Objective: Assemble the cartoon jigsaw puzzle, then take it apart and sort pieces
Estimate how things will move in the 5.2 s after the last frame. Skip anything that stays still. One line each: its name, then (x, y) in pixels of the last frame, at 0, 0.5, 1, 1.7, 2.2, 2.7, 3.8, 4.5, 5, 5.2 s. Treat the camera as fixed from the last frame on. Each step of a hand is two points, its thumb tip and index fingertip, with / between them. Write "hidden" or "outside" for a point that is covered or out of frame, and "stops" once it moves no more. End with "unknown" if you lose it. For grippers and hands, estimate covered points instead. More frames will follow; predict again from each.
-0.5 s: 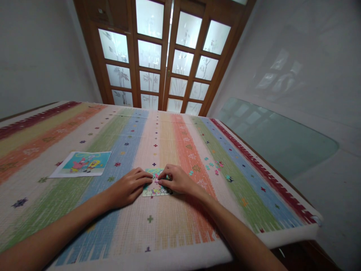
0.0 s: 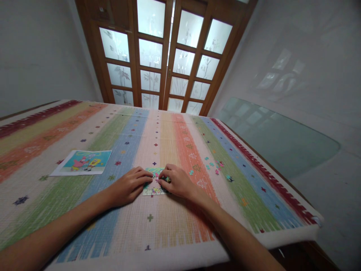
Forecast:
pink puzzle piece: (217, 172) (215, 171) (214, 170) (212, 172) (169, 176) (157, 182) (157, 183) stops
right hand: (159, 181)/(159, 181) (191, 160)/(186, 161) (213, 169)/(209, 165) (209, 175)/(213, 173) (170, 177)/(171, 176) (158, 185)/(157, 184) (157, 186)/(158, 188) (158, 188)/(159, 188) (162, 190)/(159, 185) (186, 180)/(185, 181)

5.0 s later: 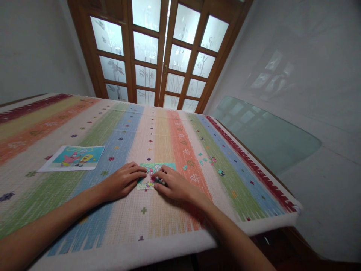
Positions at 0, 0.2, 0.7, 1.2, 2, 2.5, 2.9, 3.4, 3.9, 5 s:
turquoise puzzle piece: (220, 172) (220, 172) (220, 172) (198, 168) (165, 163) (164, 165) (162, 168) stops
turquoise puzzle piece: (201, 163) (201, 163) (201, 163) (201, 163) (201, 163) (201, 163) (201, 163) (201, 163) (201, 163) (166, 167)
right hand: (156, 184)/(152, 180) (179, 174)/(178, 176) (221, 173)/(219, 173) (198, 169)/(200, 170) (164, 165)/(164, 164) (164, 168)/(163, 166) (164, 170)/(162, 170) (163, 170)/(163, 171) (211, 155)/(208, 156) (166, 170)/(166, 168)

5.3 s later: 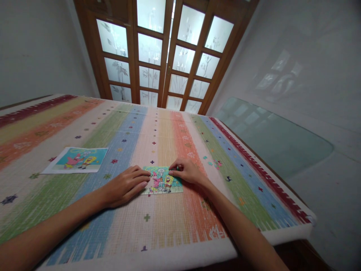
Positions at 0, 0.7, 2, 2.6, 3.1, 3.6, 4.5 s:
turquoise puzzle piece: (210, 163) (210, 163) (210, 162) (178, 170) (176, 171) stops
right hand: (169, 173)/(169, 172) (171, 170)/(174, 178) (211, 164)/(210, 164) (178, 171)/(177, 172) (176, 171)/(175, 172) (175, 173)/(174, 173) (174, 177)/(173, 174)

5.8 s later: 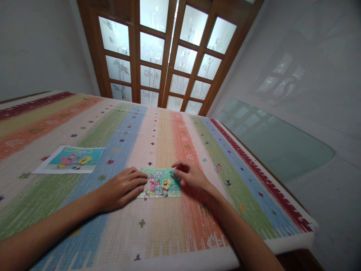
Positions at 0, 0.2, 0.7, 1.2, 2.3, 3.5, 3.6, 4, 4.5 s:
left hand: (142, 188)/(149, 185) (142, 188)/(150, 185) (142, 189)/(150, 185) (142, 188)/(150, 186) (140, 187)/(148, 172) (140, 193)/(149, 174) (139, 191)/(147, 171) stops
right hand: (174, 174)/(172, 172) (173, 176)/(171, 175) (173, 176)/(172, 177) (172, 176)/(169, 176) (169, 193)/(166, 172) (173, 200)/(168, 166) (173, 200)/(168, 165) (175, 200)/(169, 174) (198, 162)/(196, 160)

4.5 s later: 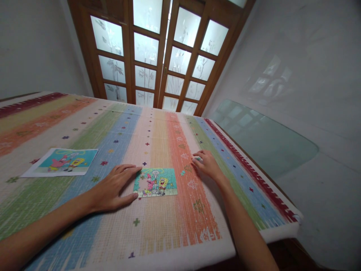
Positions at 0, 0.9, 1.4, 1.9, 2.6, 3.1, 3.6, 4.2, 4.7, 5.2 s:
turquoise puzzle piece: (199, 158) (198, 161) (160, 175) (143, 179) (146, 181) (152, 185) (145, 186) (143, 187) (140, 184) hidden
left hand: (135, 193)/(142, 170) (134, 197)/(142, 170) (135, 197)/(143, 170) (135, 196)/(143, 170) (136, 196)/(144, 172) (135, 196)/(144, 172) (135, 197)/(145, 174) (135, 196)/(146, 184) (136, 196)/(148, 181) (137, 185)/(144, 177)
right hand: (192, 161)/(190, 159) (199, 161)/(201, 162) (163, 177)/(160, 177) (148, 181)/(142, 179) (156, 182)/(146, 187) (155, 187)/(152, 187) (149, 189)/(147, 190) (148, 189)/(146, 191) (143, 187)/(140, 188) (171, 160)/(166, 160)

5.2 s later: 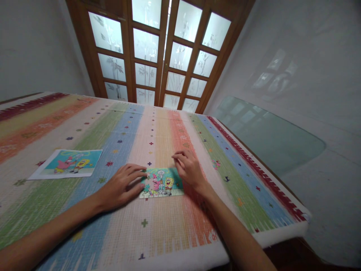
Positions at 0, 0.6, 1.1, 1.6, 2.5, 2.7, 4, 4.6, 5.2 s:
pink puzzle piece: (218, 162) (218, 162) (218, 162) (218, 166) (150, 187) stops
left hand: (143, 186)/(149, 178) (146, 189)/(151, 186) (146, 190)/(150, 186) (146, 189)/(147, 188) (144, 188)/(149, 188) (144, 189)/(150, 188) (142, 194)/(157, 191) (142, 194)/(156, 191) (142, 186)/(149, 181)
right hand: (177, 160)/(171, 160) (225, 153)/(222, 153) (225, 160)/(222, 160) (216, 166)/(219, 167) (150, 189)/(150, 190) (151, 188)/(151, 190) (202, 155)/(195, 156) (213, 162)/(211, 163) unknown

